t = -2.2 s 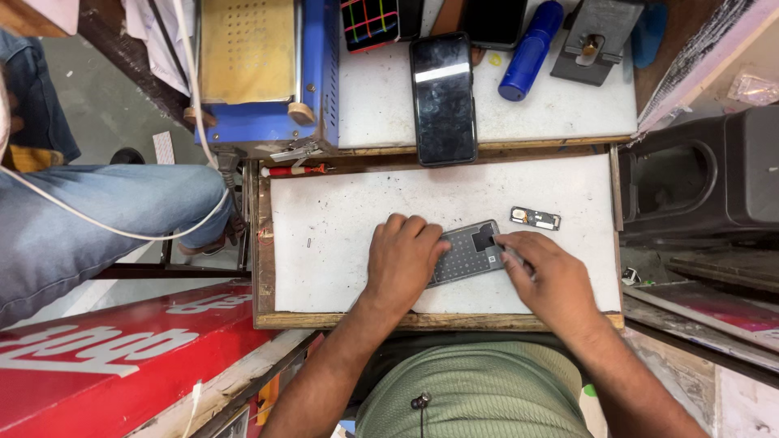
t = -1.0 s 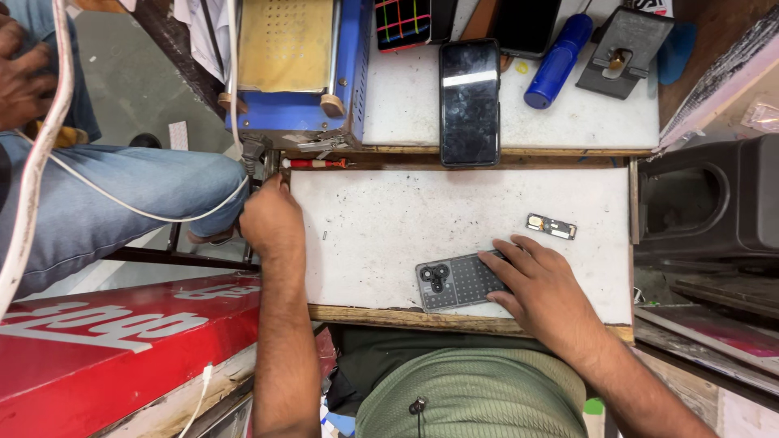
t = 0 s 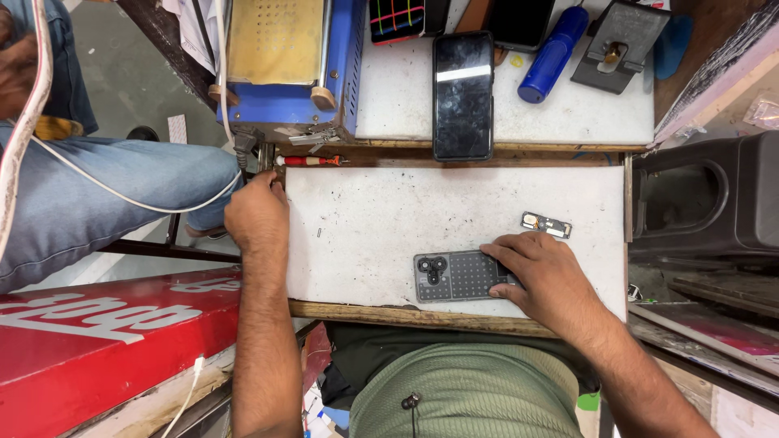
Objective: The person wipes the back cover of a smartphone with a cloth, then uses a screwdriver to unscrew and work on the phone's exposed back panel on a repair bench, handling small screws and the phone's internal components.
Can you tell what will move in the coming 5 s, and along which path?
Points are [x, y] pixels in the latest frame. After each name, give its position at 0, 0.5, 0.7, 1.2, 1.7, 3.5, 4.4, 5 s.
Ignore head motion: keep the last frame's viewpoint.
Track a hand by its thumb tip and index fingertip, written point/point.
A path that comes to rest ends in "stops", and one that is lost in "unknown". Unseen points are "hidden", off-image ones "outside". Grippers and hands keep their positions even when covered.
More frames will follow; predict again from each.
phone back cover, white outside and gray inside: [466, 275] [465, 274] [464, 274] [468, 272] [465, 272] [511, 237] [507, 243] [504, 247]
left hand: [279, 186]/[272, 178] [281, 177]/[280, 183] [278, 181]/[277, 188] [274, 184]/[271, 181] [268, 178]/[270, 181] [447, 140]/[445, 120] outside [256, 316]/[258, 320]
right hand: [490, 297]/[483, 244] [489, 297]/[480, 243] [486, 296]/[480, 242] [489, 296]/[482, 240] [487, 299]/[479, 243] [520, 236]/[498, 196] [545, 213]/[480, 203] [541, 223]/[504, 183]

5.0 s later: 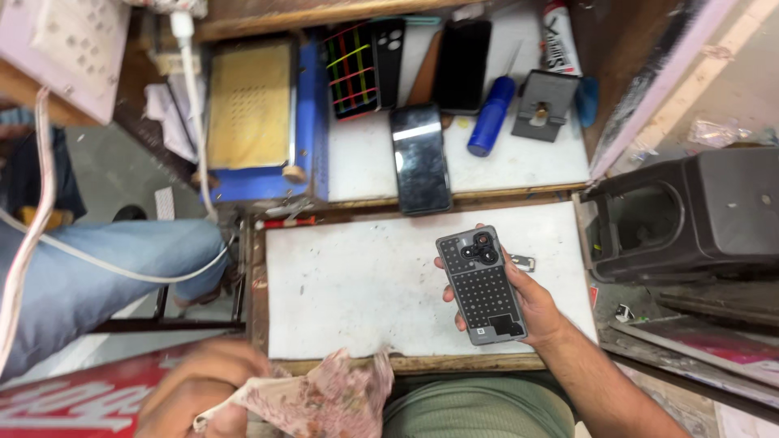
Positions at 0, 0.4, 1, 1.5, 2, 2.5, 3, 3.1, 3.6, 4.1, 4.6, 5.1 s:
phone back cover, white outside and gray inside: [481, 286] [460, 310] [450, 292] [447, 309] [458, 296] [456, 313] [469, 305] [465, 308] [473, 311] [471, 306] [472, 311] [479, 307]
pink floral cloth: [326, 395] [425, 358] [430, 351] [429, 355] [432, 360] [428, 365] [431, 360] [428, 357] [427, 364] [441, 357] [446, 359] [458, 359]
left hand: [243, 385]/[247, 388] [436, 287]/[434, 282] [424, 286]/[422, 270] [429, 297]/[426, 288] [434, 295]/[435, 282] [431, 305]/[423, 295] [438, 299]/[440, 290] [436, 303]/[441, 296] [447, 318]/[449, 312] [439, 304]/[444, 302] [452, 304]/[452, 297] [455, 298]/[455, 287]
right hand: [510, 260]/[473, 225] [469, 301]/[454, 256] [443, 318]/[442, 269] [441, 336]/[434, 281] [443, 327]/[442, 276] [440, 344]/[434, 289] [449, 337]/[444, 282] [447, 345]/[439, 291] [461, 355]/[441, 299] [458, 342]/[442, 288] [485, 337]/[461, 301] [472, 327]/[463, 271]

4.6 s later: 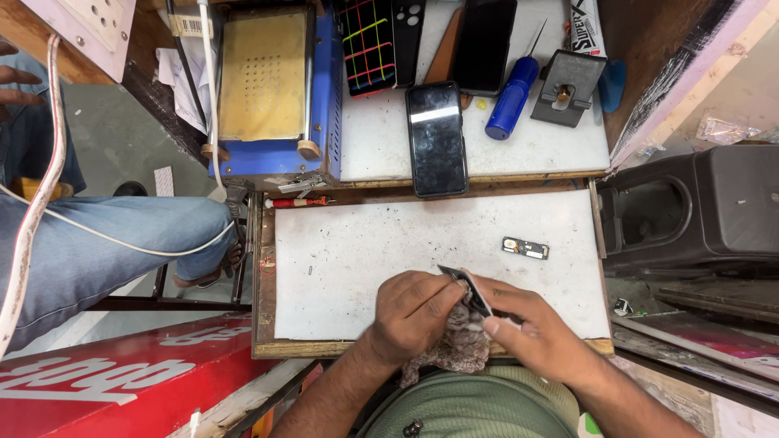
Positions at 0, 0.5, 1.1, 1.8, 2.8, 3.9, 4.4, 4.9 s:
phone back cover, white outside and gray inside: [478, 298] [487, 294] [479, 293] [494, 299] [491, 297] [500, 296] [492, 301] [498, 293]
pink floral cloth: [454, 344] [465, 344] [457, 342] [467, 343] [423, 315] [419, 340] [420, 318] [414, 365]
left hand: [461, 290]/[462, 282] [464, 284]/[464, 273] [460, 290]/[468, 277] [485, 289]/[479, 273] [420, 231]/[417, 220] [467, 260]/[464, 242] [438, 245]/[432, 231] [464, 277]/[466, 262]
right hand: [491, 324]/[468, 288] [480, 313]/[472, 257] [485, 307]/[463, 286] [515, 274]/[478, 268] [521, 273]/[470, 274] [524, 274]/[469, 266] [517, 281]/[466, 278] [527, 273]/[479, 277]

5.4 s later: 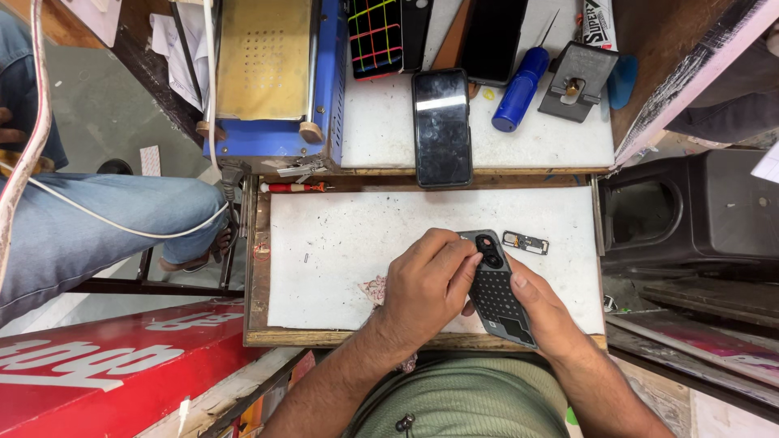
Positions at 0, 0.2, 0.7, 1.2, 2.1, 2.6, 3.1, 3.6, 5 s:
phone back cover, white outside and gray inside: [495, 290] [493, 282] [491, 280] [488, 283] [490, 287] [491, 277] [494, 282] [502, 292] [544, 287]
pink floral cloth: [377, 294] [414, 307] [394, 310] [395, 318] [431, 339] [395, 314] [434, 338] [446, 336] [394, 14]
left hand: [479, 261]/[473, 252] [507, 338]/[513, 324] [485, 268]/[484, 254] [480, 271]/[476, 258] [486, 267]/[488, 254] [486, 269]/[480, 257] [479, 272]/[485, 258] [479, 276]/[488, 261] [429, 72]/[442, 23]
right hand: [519, 274]/[475, 259] [528, 265]/[482, 257] [508, 275]/[486, 240] [499, 284]/[481, 244] [510, 277]/[485, 248] [503, 286]/[489, 240] [501, 282]/[485, 242] [511, 270]/[477, 256] [568, 275]/[527, 240]

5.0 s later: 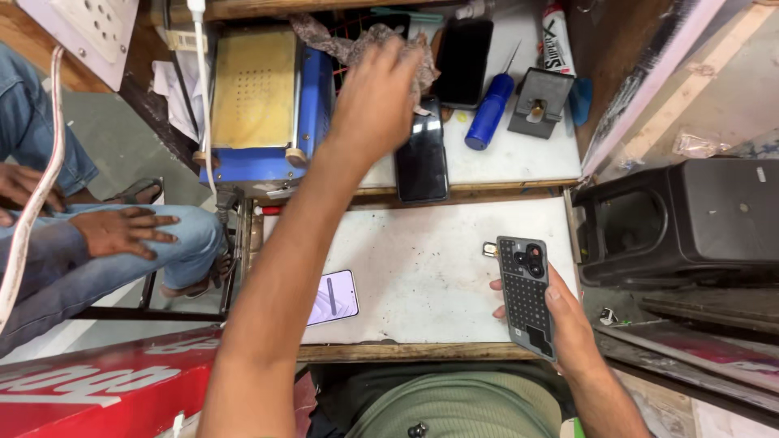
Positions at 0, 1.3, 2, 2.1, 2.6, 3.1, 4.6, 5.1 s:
phone back cover, white outside and gray inside: [527, 297] [363, 256] [370, 261] stops
pink floral cloth: [371, 51] [393, 65] stops
backless smartphone with purple screen: [326, 298] [307, 284] [409, 253] [424, 253] [443, 255] [467, 245] [461, 262] [489, 265]
white charging cable: hidden hidden hidden hidden [404, 327] [423, 370] hidden hidden
left hand: [410, 100]/[418, 57] [311, 319]/[307, 274] [440, 294]/[407, 245] [453, 299]/[419, 249] [413, 326]/[404, 315] [429, 378]/[424, 364] [448, 305]/[451, 287] [483, 339]/[468, 300]
right hand: [550, 284]/[513, 253] [361, 279]/[359, 232] [446, 259]/[406, 257] [452, 264]/[418, 252] [438, 291]/[430, 235] [462, 282]/[459, 223] [464, 282]/[444, 242] [489, 272]/[495, 224]

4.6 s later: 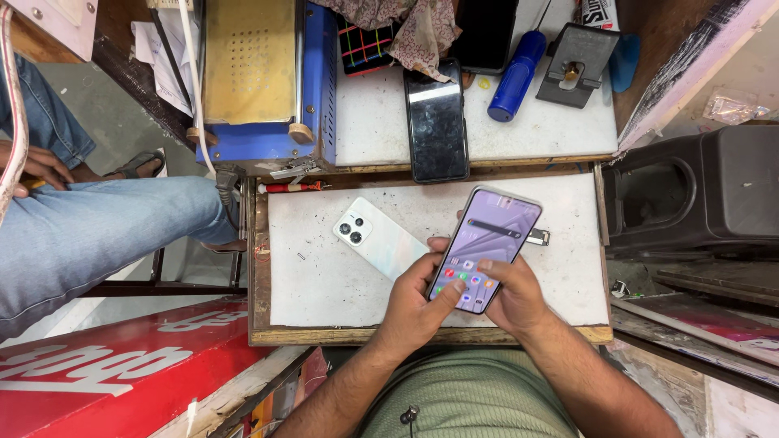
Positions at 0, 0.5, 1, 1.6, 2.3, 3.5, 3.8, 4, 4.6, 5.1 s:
phone back cover, white outside and gray inside: [383, 242] [383, 242] [383, 242] [383, 242] [383, 242] [373, 234] [352, 233] stops
pink floral cloth: [408, 24] [408, 24] [412, 26] [519, 297] [518, 233] [265, 236] stops
backless smartphone with purple screen: [486, 249] [514, 257] [507, 278] [499, 243] [488, 276] [595, 263] [591, 270] [586, 267] [578, 266] [512, 250]
small black phone speaker module: [536, 236] [536, 236] [536, 236] [536, 236] [536, 236] [536, 236] [536, 236] [536, 236] [435, 208] [351, 255]
left hand: [462, 284]/[465, 265] [500, 321]/[485, 282] [419, 19]/outside [510, 307]/[518, 293] [481, 247]/[503, 227] [435, 275]/[439, 227] [390, 266]/[411, 232] [439, 259]/[443, 231] [396, 232]/[413, 210] [340, 260]/[346, 247]
right hand: [480, 262]/[458, 218] [508, 252]/[513, 199] [573, 231]/[496, 203] [549, 193]/[483, 178] [533, 210]/[469, 203] [669, 234]/[606, 200] [662, 241]/[603, 201] [654, 238]/[598, 202] [644, 232]/[588, 199] [555, 222]/[519, 199]

